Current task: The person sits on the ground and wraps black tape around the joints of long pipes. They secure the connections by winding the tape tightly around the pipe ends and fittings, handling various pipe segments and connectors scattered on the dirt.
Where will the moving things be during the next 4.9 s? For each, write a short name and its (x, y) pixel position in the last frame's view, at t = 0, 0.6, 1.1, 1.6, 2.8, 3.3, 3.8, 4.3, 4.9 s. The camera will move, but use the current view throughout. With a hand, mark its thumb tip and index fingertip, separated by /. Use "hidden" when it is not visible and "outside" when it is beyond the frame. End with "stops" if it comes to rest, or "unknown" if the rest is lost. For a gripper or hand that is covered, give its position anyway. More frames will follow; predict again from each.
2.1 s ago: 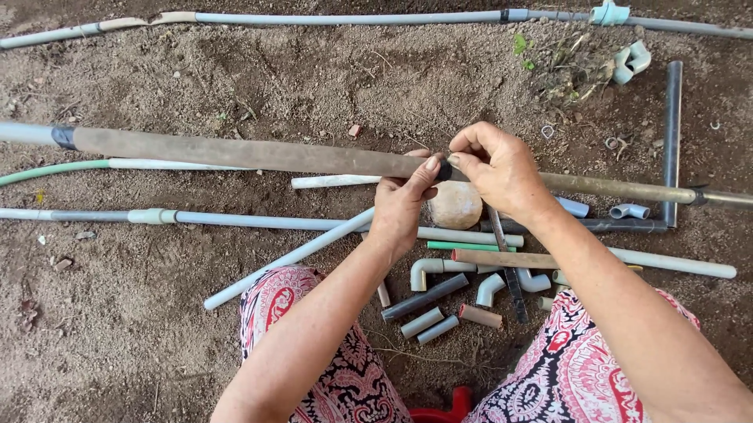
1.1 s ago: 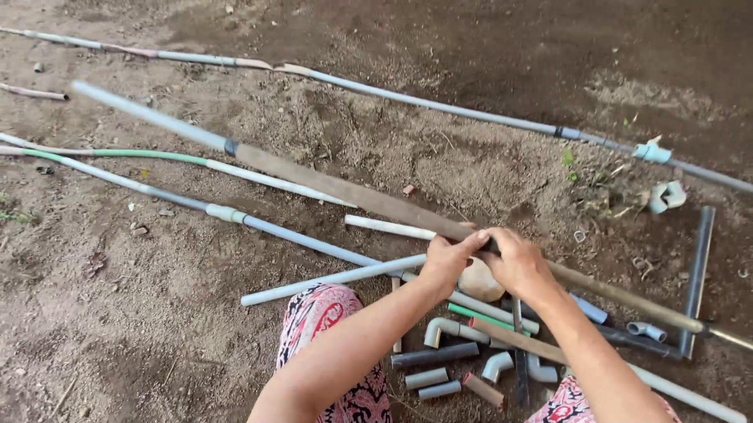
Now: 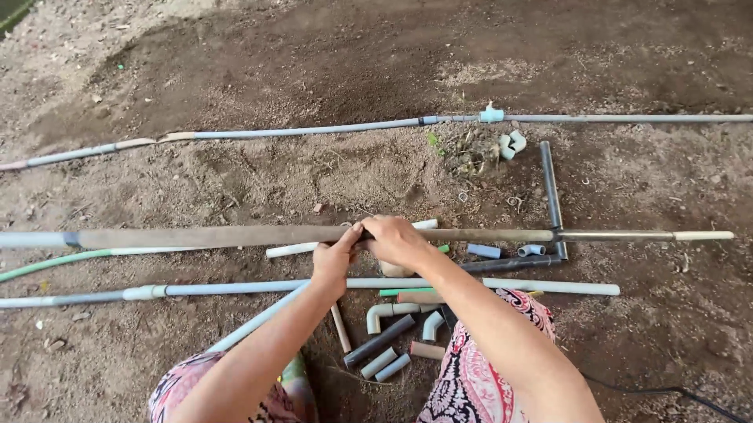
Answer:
long joined pipe: (329, 234) (325, 211) (309, 214) (307, 208) (330, 194) (330, 200) (322, 200) (319, 196) (320, 202)
left hand: (360, 231)/(350, 239) (301, 201)/(296, 207) (271, 199)/(263, 206) (281, 204)/(265, 196) (295, 209)/(300, 219) (292, 206)/(300, 216) (285, 207)/(293, 217) (288, 188)/(289, 199) (291, 194)/(290, 202)
right hand: (367, 244)/(365, 238) (398, 231)/(398, 213) (386, 238)/(388, 220) (384, 230)/(380, 211) (412, 212)/(404, 195) (412, 221)/(403, 199) (405, 226)/(399, 203) (403, 222)/(400, 198) (408, 229)/(407, 214)

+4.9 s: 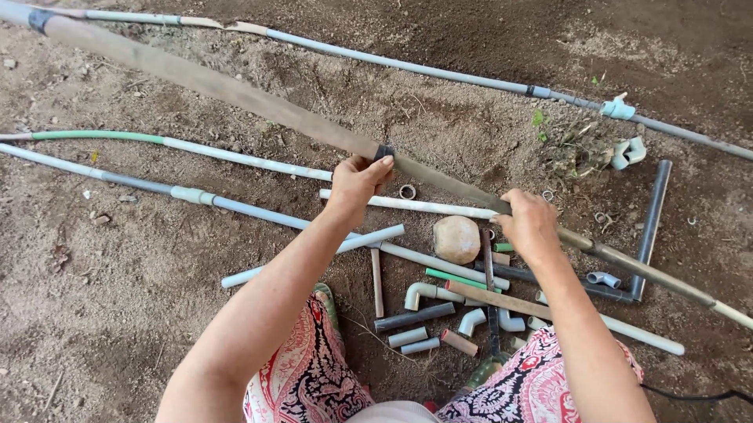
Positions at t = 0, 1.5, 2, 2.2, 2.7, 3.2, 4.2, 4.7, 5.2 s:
long joined pipe: (414, 168) (425, 177) (414, 163) (386, 173) (358, 163) (375, 175) (312, 146) (308, 147) (316, 152)
black tape strip: (593, 247) (593, 247) (593, 247) (593, 247) (593, 247) (593, 247) (481, 221) (479, 223) (489, 224)
left hand: (395, 156)/(386, 163) (406, 163)/(394, 157) (397, 154)/(384, 159) (433, 186)/(423, 186) (317, 131)/(334, 141) (306, 120)/(315, 128) (349, 147)/(343, 144) (337, 133)/(343, 146) (348, 133)/(371, 154)
right hand: (496, 224)/(501, 207) (508, 237)/(506, 216) (484, 216)/(495, 194) (457, 227)/(465, 205) (538, 231)/(545, 202) (484, 232)/(485, 224) (463, 206)/(462, 203) (459, 218)/(454, 212) (480, 201)/(478, 198)

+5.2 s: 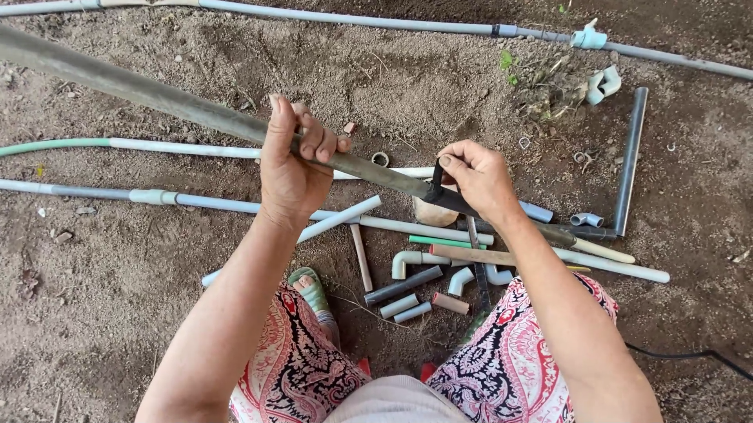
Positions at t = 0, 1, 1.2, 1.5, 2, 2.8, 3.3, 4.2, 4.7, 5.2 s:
long joined pipe: (247, 127) (259, 117) (248, 122) (261, 124) (279, 129) (265, 131) (268, 126) (242, 124) stops
black tape strip: (437, 181) (413, 170) (391, 169) (400, 174) (424, 181) (440, 173) (463, 168) (430, 184) (417, 170) (422, 173)
left hand: (271, 100)/(304, 121) (335, 115)/(334, 115) (310, 112)/(313, 123) (319, 113)/(319, 123) (341, 116)/(351, 135) (306, 115)/(322, 133) (303, 103)/(327, 135) (268, 104)/(294, 118) (278, 107)/(286, 120) (286, 114)/(285, 122)
right hand: (443, 156)/(440, 153) (410, 192)/(426, 173) (401, 192)/(409, 158) (406, 176)/(405, 162) (440, 144)/(439, 143) (476, 133)/(468, 136) (511, 122)/(502, 126) (477, 145)/(467, 149) (431, 201)/(430, 163) (432, 181)/(435, 169)

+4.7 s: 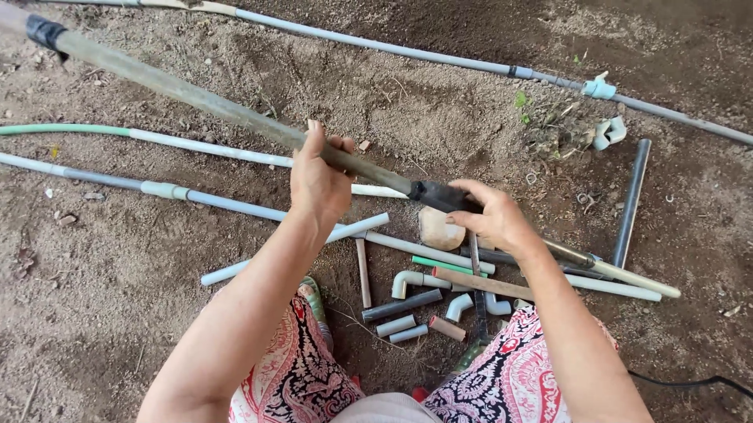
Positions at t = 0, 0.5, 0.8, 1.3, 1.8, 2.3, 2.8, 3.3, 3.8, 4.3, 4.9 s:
long joined pipe: (277, 132) (278, 129) (291, 133) (307, 146) (292, 131) (322, 108) (340, 104) (326, 126) (323, 128) (315, 124) (339, 112)
black tape strip: (433, 193) (439, 196) (448, 196) (464, 194) (418, 230) (418, 230) (444, 192) (437, 199) (435, 199) (431, 193) (441, 192)
left hand: (313, 119)/(317, 132) (319, 126)/(316, 134) (333, 121)/(342, 139) (352, 135)/(372, 170) (330, 120)/(354, 146) (400, 157)/(404, 125) (442, 199)/(432, 192) (439, 210)/(430, 193) (436, 219)/(426, 225) (426, 206)/(422, 218) (420, 214)/(422, 214)
right hand: (444, 223)/(446, 187) (449, 204)/(452, 193) (464, 184)/(466, 182) (493, 164)/(494, 163) (473, 194)/(470, 188) (433, 220)/(449, 209) (434, 217)/(450, 204) (430, 220)/(445, 203) (434, 216)/(450, 201) (431, 209)/(448, 197) (447, 198)/(464, 188)

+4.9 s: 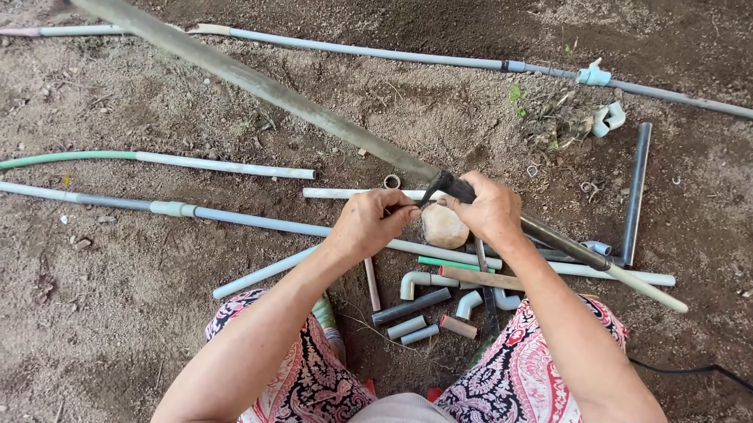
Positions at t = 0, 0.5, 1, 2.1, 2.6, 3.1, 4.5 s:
long joined pipe: (329, 121) (350, 105) (350, 103) (374, 94) (357, 98) (353, 84) (295, 208)
left hand: (411, 213)/(414, 213) (412, 211)/(410, 201) (406, 205)/(409, 199) (414, 190)/(418, 194) (421, 196)/(422, 208) (417, 208)/(419, 209) (443, 189)/(439, 170)
right hand: (441, 196)/(457, 186) (450, 195)/(465, 182) (447, 193)/(463, 181) (450, 195)/(468, 185) (446, 197)/(465, 184) (445, 198)/(464, 186) (426, 247)/(417, 212)

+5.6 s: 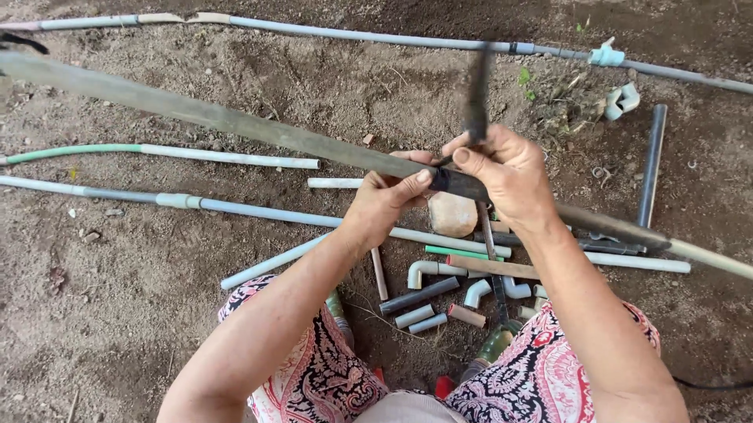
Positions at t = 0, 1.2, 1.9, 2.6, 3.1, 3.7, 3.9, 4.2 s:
long joined pipe: (312, 142) (294, 159) (292, 162) (301, 161) (301, 165) (329, 168) (323, 160) (314, 149)
black tape strip: (475, 123) (416, 188) (411, 183) (408, 188) (416, 174) (445, 174) (447, 179) (438, 171)
left hand: (431, 177)/(429, 161) (401, 144)/(401, 137) (395, 139)/(393, 132) (396, 144)/(395, 132) (400, 149)/(401, 145) (438, 186)/(434, 182) (439, 186)/(433, 181) (433, 180)/(424, 173)
right hand: (447, 155)/(453, 144) (412, 218)/(399, 211) (404, 228)/(398, 227) (419, 223)/(422, 201) (417, 196)/(417, 198) (455, 148)/(445, 145) (436, 187)/(439, 167) (413, 267)/(404, 269)

